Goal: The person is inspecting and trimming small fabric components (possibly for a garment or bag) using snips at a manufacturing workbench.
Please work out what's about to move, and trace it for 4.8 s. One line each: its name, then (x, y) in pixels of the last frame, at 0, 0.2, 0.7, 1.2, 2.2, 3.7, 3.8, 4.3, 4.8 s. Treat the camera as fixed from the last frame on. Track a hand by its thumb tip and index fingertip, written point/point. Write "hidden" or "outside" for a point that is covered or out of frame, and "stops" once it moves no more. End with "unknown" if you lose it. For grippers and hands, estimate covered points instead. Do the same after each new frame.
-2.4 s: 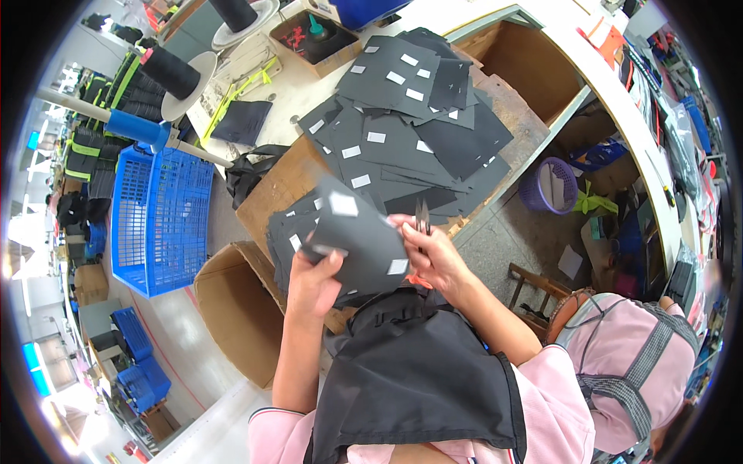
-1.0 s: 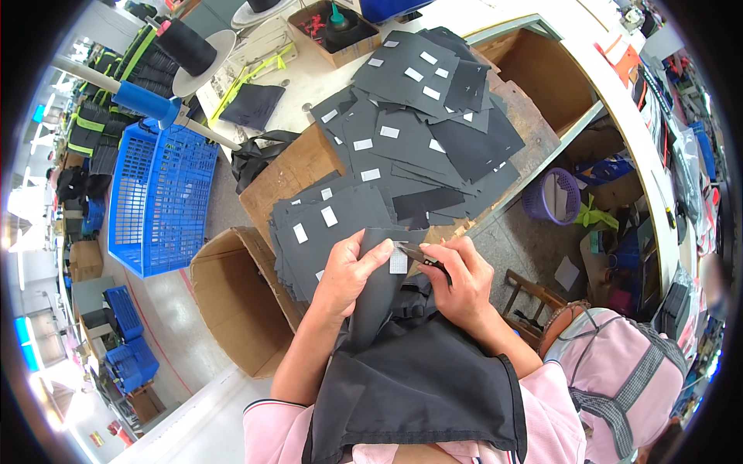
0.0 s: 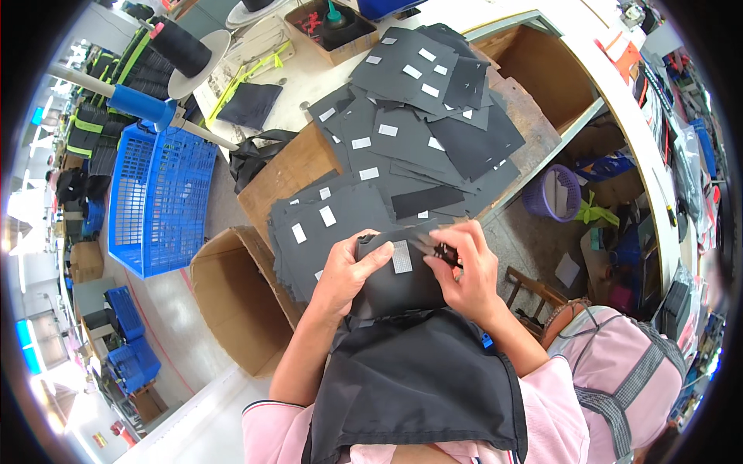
metal thread snips with orange cord: (437, 249) (426, 252) (443, 244) (383, 244) (406, 261) (421, 274) (448, 256) (474, 130) (405, 105)
dark grey fabric panel with four white patches: (395, 274) (397, 274) (340, 246) (337, 244) (306, 293) hidden hidden hidden hidden
stack of dark grey fabric panels: (318, 234) (318, 234) (318, 234) (321, 247) (260, 305) (247, 293) (247, 293) hidden hidden
dark grey fabric panel with four white patches: (405, 70) (405, 70) (405, 70) (405, 70) (405, 70) (405, 70) (405, 70) (405, 70) (380, 85)
left hand: (392, 245)/(391, 248) (395, 245)/(395, 248) (325, 230)/(298, 212) (311, 236)/(279, 233) (286, 302)/(280, 288) (302, 236)/(285, 217) (351, 193)/(335, 169) (365, 163)/(333, 135) (354, 195)/(318, 169)
right hand: (430, 255)/(436, 236) (427, 263)/(429, 243) (426, 246)/(429, 231) (380, 253)/(370, 236) (395, 261)/(388, 252) (409, 269)/(401, 271) (436, 249)/(427, 251) (462, 130)/(458, 131) (388, 107)/(399, 104)

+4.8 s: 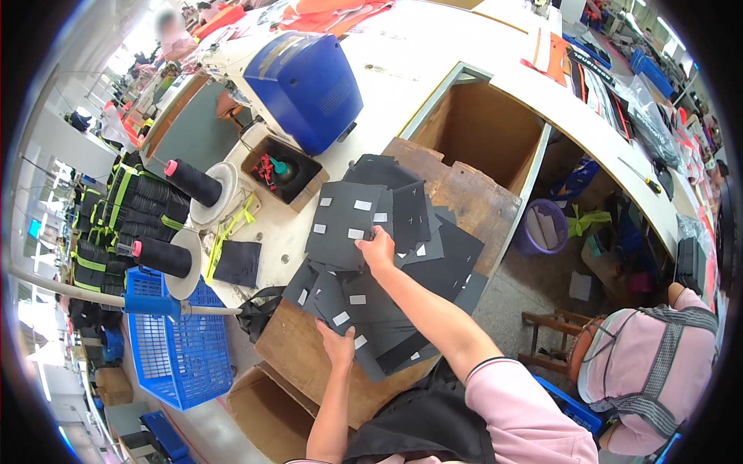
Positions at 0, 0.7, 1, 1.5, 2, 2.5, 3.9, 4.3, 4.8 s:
metal thread snips with orange cord: (373, 234) (446, 359) (452, 375) (486, 418) (457, 420) (435, 407) (458, 406) (452, 400) (439, 386)
dark grey fabric panel with four white patches: (345, 223) (447, 385) (423, 403) (435, 421) (426, 437) (413, 433) (420, 426) (410, 429) (409, 422)
left hand: (353, 329)/(316, 314) (413, 388)/(423, 332) (406, 399)/(413, 363) (442, 403)/(440, 399) (428, 400)/(433, 402) (408, 395)/(417, 396) (433, 406)/(433, 387) (428, 413)/(424, 392) (419, 398)/(411, 387)
right hand: (358, 243)/(368, 234) (444, 377)/(440, 366) (444, 392)/(445, 382) (483, 422)/(491, 418) (451, 423)/(464, 413) (439, 411)/(438, 403) (453, 410)/(463, 400) (443, 405)/(455, 384) (427, 391)/(432, 387)

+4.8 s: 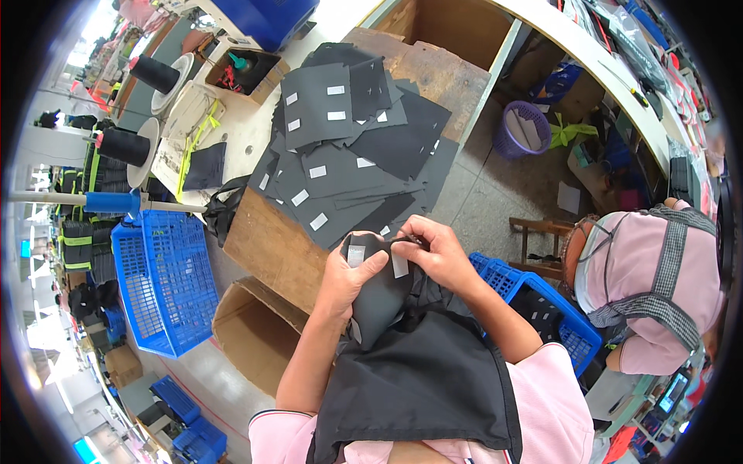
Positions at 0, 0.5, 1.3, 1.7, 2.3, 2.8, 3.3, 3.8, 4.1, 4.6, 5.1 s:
metal thread snips with orange cord: (410, 240) (408, 253) (394, 248) (394, 246) (421, 213) (392, 229) (386, 256) (406, 233) (398, 244) (391, 254) (400, 239)
dark grey fabric panel with four white patches: (377, 285) (369, 282) (361, 277) (362, 277) (337, 216) (351, 284) (350, 283) (352, 280) (375, 280) (368, 280) (358, 273)
left hand: (386, 252)/(376, 243) (372, 245)/(364, 235) (361, 243)/(353, 225) (360, 245)/(351, 225) (289, 252)/(282, 236) (364, 255)/(364, 249) (354, 251)/(362, 248) (353, 250)/(362, 250) (343, 240)/(365, 243) (362, 256)/(367, 253) (347, 258)/(351, 251)
right hand: (396, 247)/(403, 243) (411, 259)/(408, 241) (403, 256)/(397, 238) (395, 254)/(393, 236) (389, 226)/(393, 217) (387, 237)/(386, 210) (393, 264)/(388, 246) (400, 249)/(389, 213) (390, 258)/(393, 250) (399, 264)/(394, 243) (398, 246)/(395, 229)

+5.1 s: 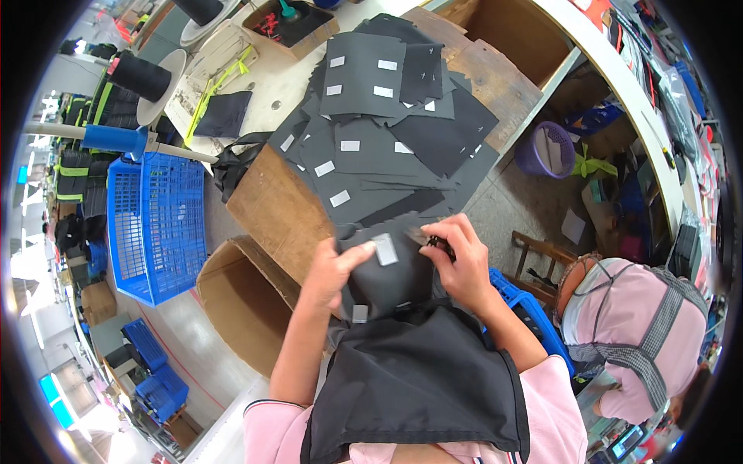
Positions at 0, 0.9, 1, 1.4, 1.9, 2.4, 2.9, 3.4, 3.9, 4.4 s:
metal thread snips with orange cord: (431, 240) (396, 213) (388, 251) (374, 216) (390, 242) (395, 241) (413, 220) (400, 210) (398, 247) (393, 249)
dark grey fabric panel with four white patches: (384, 269) (293, 247) stops
dark grey fabric panel with four white patches: (361, 184) (348, 187) (352, 209) (363, 260) (348, 258) (350, 269) (349, 278) (339, 284) (351, 281) (349, 288)
left hand: (371, 247)/(374, 241) (318, 207)/(339, 211) (340, 212)/(342, 207) (367, 253)/(369, 234) (367, 250)/(365, 237) (367, 259)/(365, 243) (365, 266)/(366, 258) (358, 247)/(363, 227) (356, 242)/(365, 238) (362, 252)/(369, 246)
right hand: (426, 247)/(429, 229) (402, 209)/(393, 203) (398, 244)/(389, 240) (392, 216)/(373, 200) (398, 249)/(394, 231) (397, 249)/(395, 231) (410, 232)/(403, 203) (386, 219)/(374, 196) (405, 256)/(404, 234) (401, 257)/(397, 241)

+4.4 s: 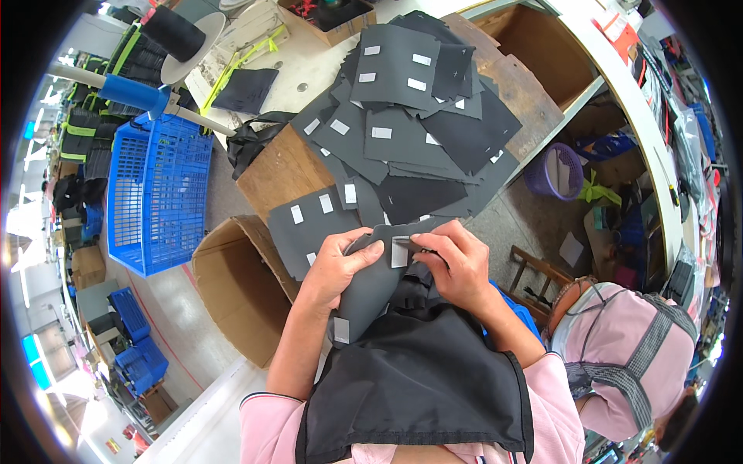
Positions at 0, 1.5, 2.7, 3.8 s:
metal thread snips with orange cord: (414, 245) (424, 254) (430, 209) (418, 249)
dark grey fabric panel with four white patches: (370, 278) (367, 279) (388, 277) (391, 277)
left hand: (384, 244)/(389, 239) (382, 245)/(388, 240) (399, 258)/(395, 229) (380, 232)/(389, 243)
right hand: (420, 254)/(421, 237) (426, 263)/(424, 247) (412, 237)/(412, 217) (415, 258)/(421, 237)

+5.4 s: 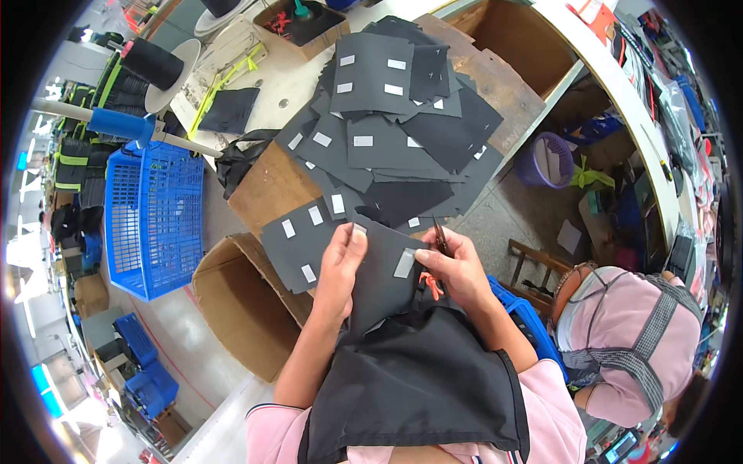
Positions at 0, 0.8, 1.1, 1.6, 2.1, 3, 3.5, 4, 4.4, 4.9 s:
metal thread snips with orange cord: (441, 239) (434, 247) (410, 180) (390, 168) (406, 219) (411, 245) (446, 236) (435, 222) (435, 243) (423, 245)
dark grey fabric panel with four white patches: (381, 273) (345, 266) (314, 254) (303, 254) stops
dark grey fabric panel with four white patches: (388, 144) (388, 144) (388, 144) (374, 147) (367, 239) (374, 260) (372, 269) (382, 286) (379, 270) (375, 279)
left hand: (362, 233)/(370, 231) (341, 241)/(322, 223) (320, 260)/(274, 233) (343, 197)/(335, 188) (367, 204)/(373, 201) (384, 245)/(383, 209) (379, 251)/(380, 216) (398, 248)/(392, 235) (377, 237)/(380, 224) (389, 246)/(391, 222)
right hand: (416, 254)/(419, 250) (420, 246)/(425, 227) (407, 187)/(414, 166) (392, 175)/(396, 164) (398, 219)/(392, 205) (420, 255)/(418, 235) (440, 251)/(443, 217) (423, 243)/(434, 235) (432, 247)/(439, 220) (431, 256)/(426, 233)

